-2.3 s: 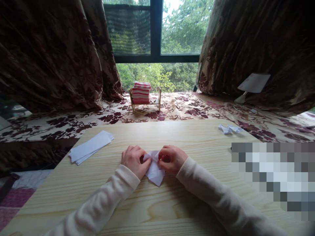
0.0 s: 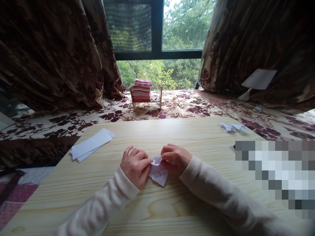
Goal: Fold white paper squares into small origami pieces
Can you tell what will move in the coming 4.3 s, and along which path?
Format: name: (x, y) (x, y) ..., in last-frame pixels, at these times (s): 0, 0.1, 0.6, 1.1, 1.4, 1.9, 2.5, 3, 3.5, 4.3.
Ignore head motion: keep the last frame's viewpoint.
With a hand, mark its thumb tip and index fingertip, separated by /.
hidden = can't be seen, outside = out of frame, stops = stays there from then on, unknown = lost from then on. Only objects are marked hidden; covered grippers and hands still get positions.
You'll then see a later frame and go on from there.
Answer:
left hand: (149, 164)/(154, 162) (149, 163)/(153, 161) (150, 159)/(148, 163) (151, 157)/(147, 162) (152, 159)/(150, 162) (150, 166)/(156, 164) (149, 168)/(155, 165) (152, 165)/(154, 165) (150, 157)/(148, 165) (154, 160)/(151, 167)
right hand: (162, 162)/(162, 167) (162, 162)/(162, 166) (161, 161)/(163, 164) (162, 162)/(158, 163) (161, 163)/(156, 165) (162, 162)/(155, 163) (168, 166)/(157, 168) stops

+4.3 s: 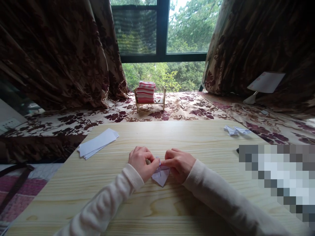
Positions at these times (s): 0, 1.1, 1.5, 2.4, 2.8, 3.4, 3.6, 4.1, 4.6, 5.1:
partly folded white origami paper: (160, 174) (160, 173) (159, 173) (159, 172) (160, 171) (156, 171) (157, 171) (155, 171) stops
left hand: (157, 160)/(154, 167) (153, 167)/(156, 165) (152, 168)/(155, 167) (151, 168)/(154, 166) (153, 171)/(156, 166) (144, 167)/(149, 164) (148, 171)/(154, 162) (146, 167)/(148, 166) stops
right hand: (169, 167)/(159, 169) (169, 166)/(158, 168) (158, 163)/(160, 169) (156, 157)/(155, 160) (157, 157)/(157, 160) (158, 158)/(155, 161) (157, 158)/(155, 161) (156, 160)/(153, 162) (152, 160)/(154, 163) (153, 162)/(153, 165)

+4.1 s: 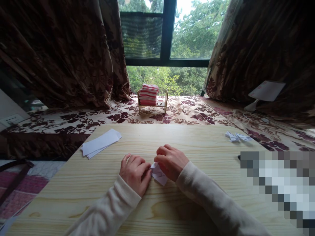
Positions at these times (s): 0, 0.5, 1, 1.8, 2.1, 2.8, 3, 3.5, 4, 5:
left hand: (150, 169)/(151, 168) (148, 166)/(151, 165) (149, 167)/(151, 166) (154, 175)/(155, 170) (152, 173)/(155, 168) (157, 166)/(156, 170) (155, 168)/(158, 167) (156, 165)/(165, 157) (155, 164)/(155, 167) (155, 167)/(154, 165)
right hand: (159, 163)/(156, 164) (155, 163)/(157, 165) (156, 164)/(156, 167) (162, 166)/(160, 168) (179, 159)/(167, 152) (174, 171)/(161, 171) (169, 172)/(164, 173) (164, 174)/(162, 174) (166, 173)/(163, 174) (169, 179)/(161, 171)

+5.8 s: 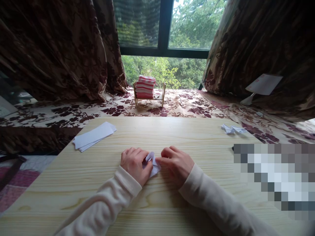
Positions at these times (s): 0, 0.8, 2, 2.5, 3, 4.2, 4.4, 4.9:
partly folded white origami paper: (153, 165) (150, 167) (152, 170) (150, 173) (146, 202) (148, 200) (149, 200) (151, 193)
left hand: (150, 159)/(150, 161) (142, 161)/(149, 161) (144, 164)/(151, 164) (144, 179)/(147, 171) (141, 202)/(144, 197) (143, 195)/(145, 193) (140, 199)/(145, 194) (147, 195)/(148, 195)
right hand: (163, 164)/(156, 162) (164, 164)/(156, 164) (163, 163)/(152, 165) (158, 172)/(150, 172) (157, 208)/(147, 204) (158, 199)/(148, 199) (161, 205)/(149, 203) (162, 190)/(149, 189)

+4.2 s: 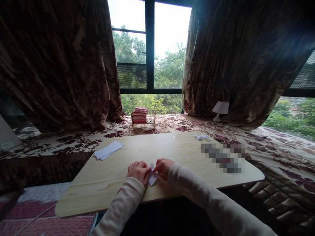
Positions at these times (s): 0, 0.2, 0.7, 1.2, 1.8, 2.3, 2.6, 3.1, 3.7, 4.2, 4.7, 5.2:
left hand: (150, 171)/(151, 173) (149, 173)/(151, 173) (152, 171)/(152, 173) (152, 170)/(152, 172) (151, 170)/(151, 169) (151, 169)/(149, 172) (152, 171)/(151, 172) (151, 170)/(150, 172) (150, 171)/(148, 168) (150, 170)/(149, 164) (150, 172)/(149, 161) (149, 172)/(148, 160)
right hand: (158, 172)/(153, 175) (160, 175)/(153, 177) (160, 169)/(153, 171) (157, 167)/(150, 169) (157, 170)/(151, 172) (156, 170)/(150, 172) (159, 164)/(149, 163) (152, 166)/(153, 167) (151, 165)/(151, 165) (154, 168)/(150, 167) (158, 167)/(155, 169) (156, 170)/(154, 169)

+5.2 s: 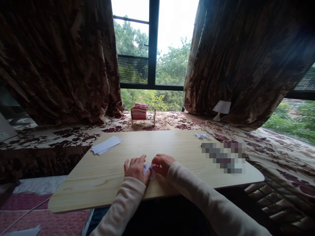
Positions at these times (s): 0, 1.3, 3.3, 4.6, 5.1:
partly folded white origami paper: (150, 170) (151, 174) (152, 174) (156, 177) (158, 179)
left hand: (147, 169)/(147, 157) (150, 172)/(148, 172) (150, 172)/(149, 174) (150, 185)/(156, 181) (152, 177)/(160, 171)
right hand: (155, 167)/(153, 166) (155, 169)/(154, 169) (170, 163)/(168, 162) (166, 195)/(155, 181) (164, 194)/(155, 180)

